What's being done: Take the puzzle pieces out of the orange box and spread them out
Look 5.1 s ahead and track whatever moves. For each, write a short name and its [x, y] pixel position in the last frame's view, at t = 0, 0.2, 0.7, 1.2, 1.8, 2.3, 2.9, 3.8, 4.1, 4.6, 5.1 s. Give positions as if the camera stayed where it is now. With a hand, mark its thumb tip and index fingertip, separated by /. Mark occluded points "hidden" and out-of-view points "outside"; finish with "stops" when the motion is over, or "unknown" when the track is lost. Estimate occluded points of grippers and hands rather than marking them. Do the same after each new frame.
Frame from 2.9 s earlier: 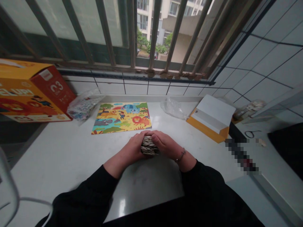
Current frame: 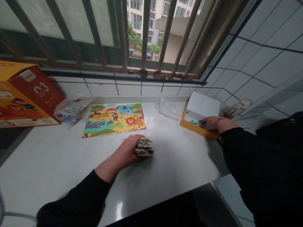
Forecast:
few loose puzzle pieces: [195, 122] [195, 123] [196, 121] [198, 114] [161, 140] [160, 138] [160, 138] [160, 138] [160, 138] [152, 130] [144, 134]
left hand: [148, 156]/[146, 142] [147, 156]/[146, 142] [147, 156]/[146, 143] [148, 157]/[146, 141] [148, 159]/[146, 143] [148, 159]/[146, 143] [147, 158]/[146, 143] [148, 159]/[146, 143] [148, 159]/[146, 142] [148, 158]/[145, 142] [147, 155]/[141, 130]
right hand: [201, 128]/[202, 125] [202, 131]/[202, 130] [195, 125]/[197, 126] [194, 116]/[197, 116] [167, 144]/[166, 143] [183, 127]/[185, 122] [201, 143]/[194, 139] [199, 109]/[201, 102] [165, 138]/[162, 130] [154, 132]/[155, 134] [149, 135]/[146, 138]

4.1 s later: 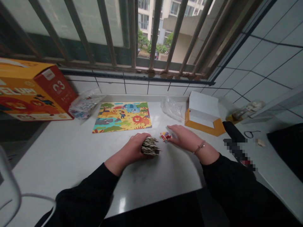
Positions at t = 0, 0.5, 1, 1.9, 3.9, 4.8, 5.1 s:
stack of puzzle pieces: [151, 146] [151, 146] [151, 141] [147, 138] [146, 139] [149, 140] [149, 140]
few loose puzzle pieces: [166, 137] [158, 128] [151, 132] hidden hidden hidden hidden
left hand: [153, 156]/[152, 140] [154, 156]/[150, 140] [152, 152]/[148, 128] [151, 146]/[148, 131] unknown
right hand: [171, 137]/[168, 129] [160, 131]/[160, 133] [155, 133]/[152, 136] [146, 137]/[144, 126] [143, 150]/[141, 133] [150, 144]/[145, 136] [150, 141]/[144, 137]

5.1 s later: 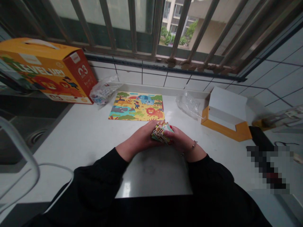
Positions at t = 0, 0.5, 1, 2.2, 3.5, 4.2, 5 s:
stack of puzzle pieces: [162, 132] [167, 126] [162, 128] [164, 129] [163, 129] [163, 130] [168, 130]
left hand: [164, 144]/[165, 125] [161, 142]/[160, 118] [164, 143]/[162, 117] [156, 138]/[156, 130] [158, 138]/[161, 125] [158, 139]/[161, 128] [158, 138]/[161, 129]
right hand: [163, 133]/[156, 129] [172, 120]/[162, 119] [165, 122]/[157, 121] [166, 126]/[166, 122] [163, 129]/[163, 121] [175, 122]/[175, 118] [180, 128]/[181, 122]

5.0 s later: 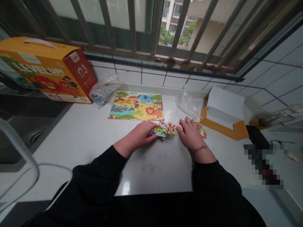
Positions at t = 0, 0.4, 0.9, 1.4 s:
stack of puzzle pieces: [167, 129] [174, 130] [176, 131] [177, 131]
right hand: [179, 127]/[180, 121] [192, 145]/[194, 136] [220, 147]/[226, 143] [220, 158]/[233, 154]

